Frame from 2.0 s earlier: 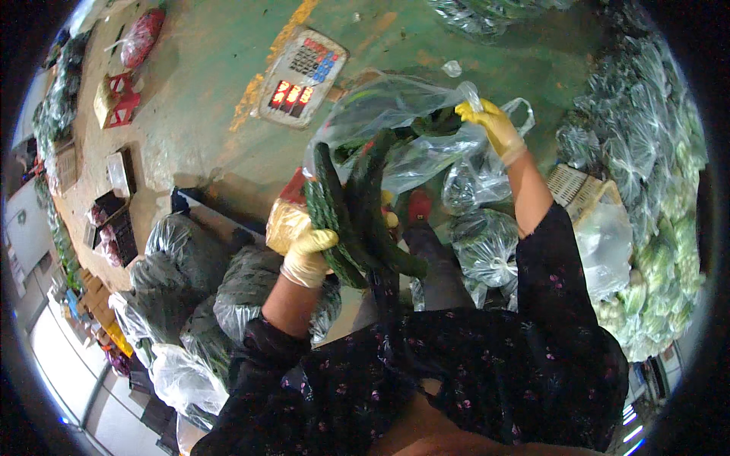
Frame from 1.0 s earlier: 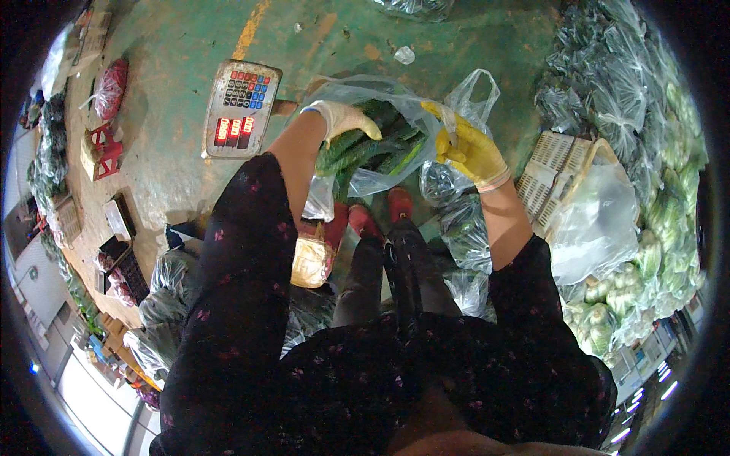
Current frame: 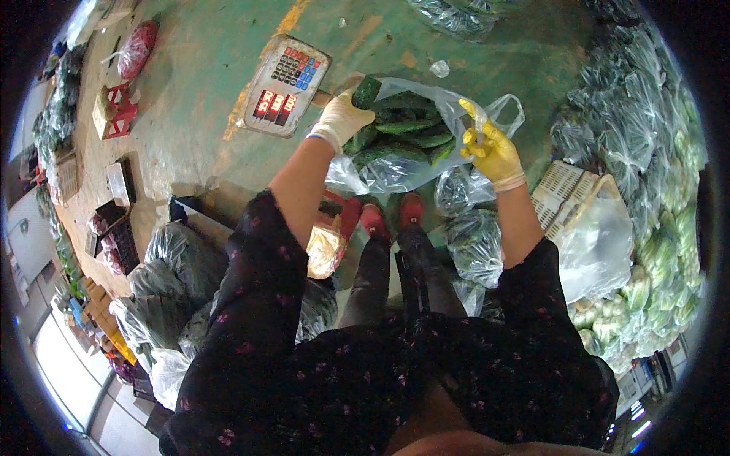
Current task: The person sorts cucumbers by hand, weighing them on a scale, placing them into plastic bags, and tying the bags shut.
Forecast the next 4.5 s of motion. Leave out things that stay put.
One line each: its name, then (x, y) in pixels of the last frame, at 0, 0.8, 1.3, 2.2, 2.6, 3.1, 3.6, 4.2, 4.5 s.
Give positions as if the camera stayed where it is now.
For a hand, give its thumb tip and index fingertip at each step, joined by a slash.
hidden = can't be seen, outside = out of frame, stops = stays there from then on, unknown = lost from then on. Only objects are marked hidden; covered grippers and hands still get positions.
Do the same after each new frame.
clear plastic bag of cucumbers: (399, 135) (385, 138) stops
single green cucumber: (364, 97) (332, 239) (329, 265) (269, 392) (215, 428) hidden hidden hidden hidden
left hand: (374, 119)/(365, 104) (346, 235)/(347, 225) (339, 258)/(341, 249) (261, 393)/(260, 383) (209, 426)/(207, 423) (296, 352)/(294, 337) (350, 238)/(343, 234) (371, 178)/(359, 179) (352, 194)/(360, 196)
right hand: (489, 125)/(470, 112) (440, 156)/(445, 130) (431, 201)/(427, 199) (403, 248)/(398, 235) (382, 259)/(378, 247) (423, 260)/(422, 257) (492, 173)/(486, 167) (404, 168)/(401, 154) (409, 164)/(406, 158)

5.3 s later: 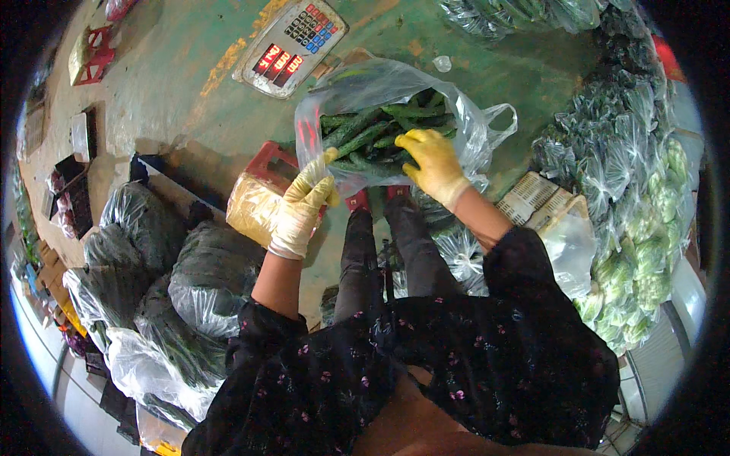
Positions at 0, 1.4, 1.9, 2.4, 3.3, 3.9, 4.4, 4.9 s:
clear plastic bag of cucumbers: (386, 125) (382, 103) (388, 99) (380, 116) (370, 113) (373, 114) stops
left hand: (330, 181)/(334, 161) (400, 175)/(412, 158) (407, 181)/(425, 154) (350, 125)/(354, 126) (342, 133)/(339, 139) (347, 130)/(356, 131) (378, 136)/(381, 130) (347, 99)/(343, 96)
right hand: (414, 165)/(406, 138) (424, 149)/(413, 124) (411, 187)/(388, 151) (437, 142)/(439, 137) (423, 144)/(435, 148) (450, 117)/(435, 125) (391, 128)/(375, 113) (394, 160)/(390, 155)

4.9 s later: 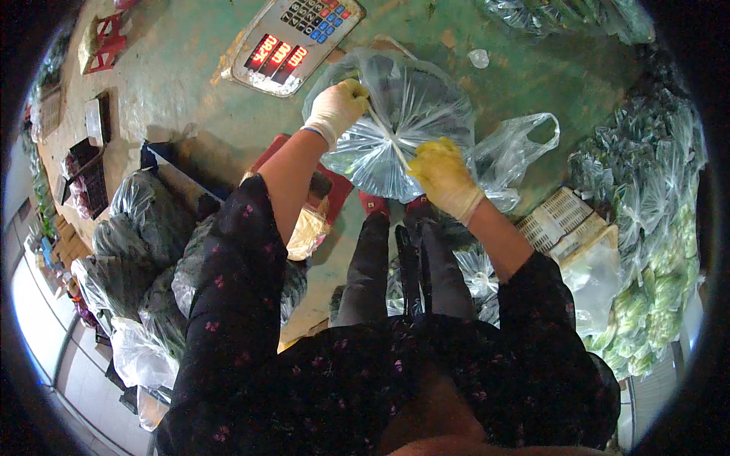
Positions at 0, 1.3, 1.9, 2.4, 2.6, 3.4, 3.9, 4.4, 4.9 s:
clear plastic bag of cucumbers: (391, 123) (392, 125) (392, 123) (391, 122) (389, 123) (392, 116) (393, 104) (403, 117) (366, 200)
left hand: (363, 98)/(359, 93) (367, 131)/(369, 118) (361, 95)/(356, 94) (364, 117)/(357, 101) (333, 165)/(330, 151) (356, 355)/(359, 351) (387, 366)/(392, 363) (439, 377)/(441, 373) (439, 368)/(443, 367)
right hand: (414, 174)/(410, 168) (394, 177)/(394, 166) (415, 170)/(417, 177) (431, 146)/(432, 142) (402, 149)/(399, 136) (400, 145)/(404, 136) (402, 127)/(413, 130) (417, 135)/(431, 132) (403, 260)/(407, 244)

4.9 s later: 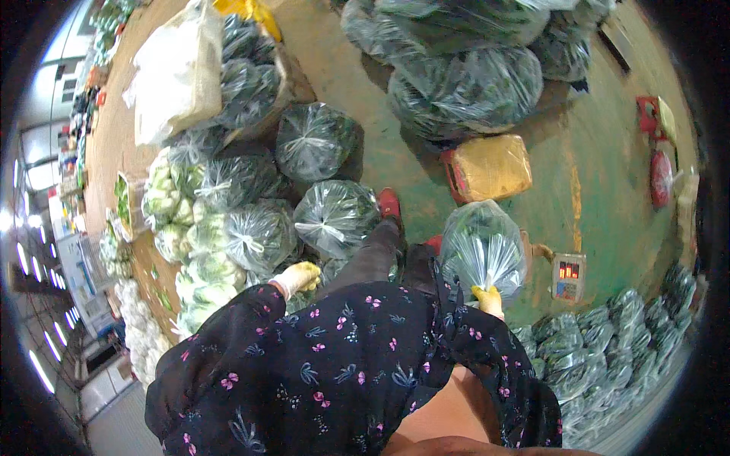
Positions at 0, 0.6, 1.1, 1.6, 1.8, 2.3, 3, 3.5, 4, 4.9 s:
clear plastic bag of cucumbers: (484, 249) (390, 181) (289, 149) (296, 146) (296, 146) (296, 146) hidden hidden hidden hidden
left hand: (321, 274)/(321, 278) (319, 276)/(325, 277) (326, 302)/(333, 301) (310, 251)/(316, 248) (314, 242)/(320, 241) (316, 196)/(319, 196) (335, 78)/(330, 81) (454, 120)/(448, 121) (488, 257)/(484, 252) (512, 253)/(508, 247)
right hand: (474, 288)/(477, 289) (387, 217)/(399, 209) (276, 147)/(277, 135) (361, 177)/(362, 165) (433, 194)/(437, 187) (457, 177)/(457, 172) (461, 211)/(463, 211) (358, 307)/(358, 308) (335, 334)/(327, 328) (367, 363)/(369, 370)

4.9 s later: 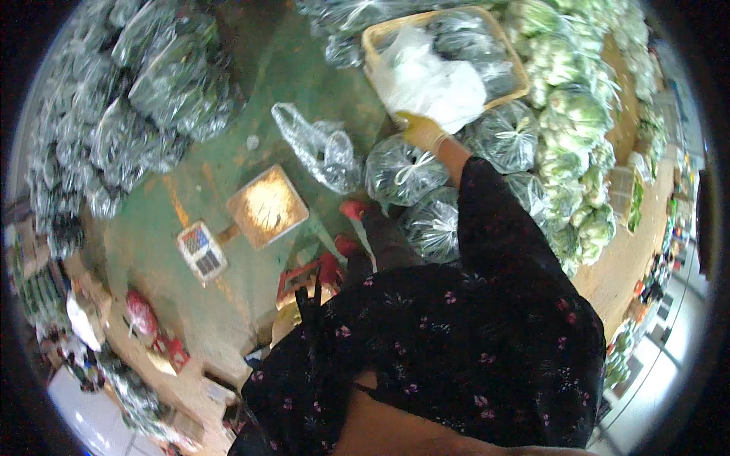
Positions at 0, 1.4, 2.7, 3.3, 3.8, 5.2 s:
empty clear plastic bag: hidden (432, 95) (499, 97) (303, 264) (199, 345) (249, 402)
left hand: (293, 307)/(298, 308) (303, 274)/(307, 277) (303, 219)/(328, 215) (293, 268)/(288, 244) (240, 381)/(227, 374) (279, 421)/(275, 418)
right hand: (402, 130)/(396, 109) (437, 105)/(441, 106) (510, 113)/(503, 94) (374, 279)/(376, 264) (288, 273)/(281, 263) (249, 374)/(243, 378)

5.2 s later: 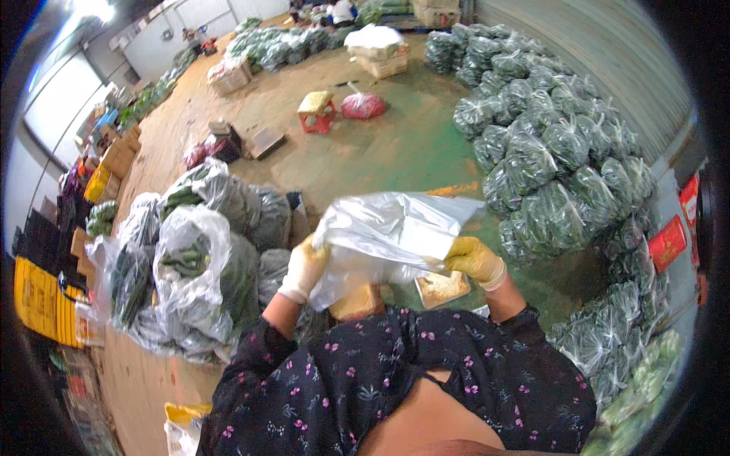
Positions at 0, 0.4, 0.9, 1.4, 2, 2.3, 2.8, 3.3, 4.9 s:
empty clear plastic bag: (386, 237) (291, 222) (254, 253) (258, 276) (257, 283) (283, 267) (278, 257) (215, 162) (307, 276)
left hand: (328, 244)/(326, 239) (249, 225)/(257, 215) (221, 257)/(225, 245) (232, 309)/(222, 306) (208, 312)/(219, 301) (190, 302)/(198, 301) (278, 258)/(278, 241) (171, 232)/(165, 226) (244, 335)/(261, 329)
right hand: (441, 266)/(434, 257) (417, 286)/(412, 285) (277, 246)/(273, 244) (265, 264)/(266, 261) (287, 260)/(298, 254) (388, 211)/(398, 204) (298, 221)/(287, 208) (329, 137)/(323, 111) (362, 252)/(359, 244)

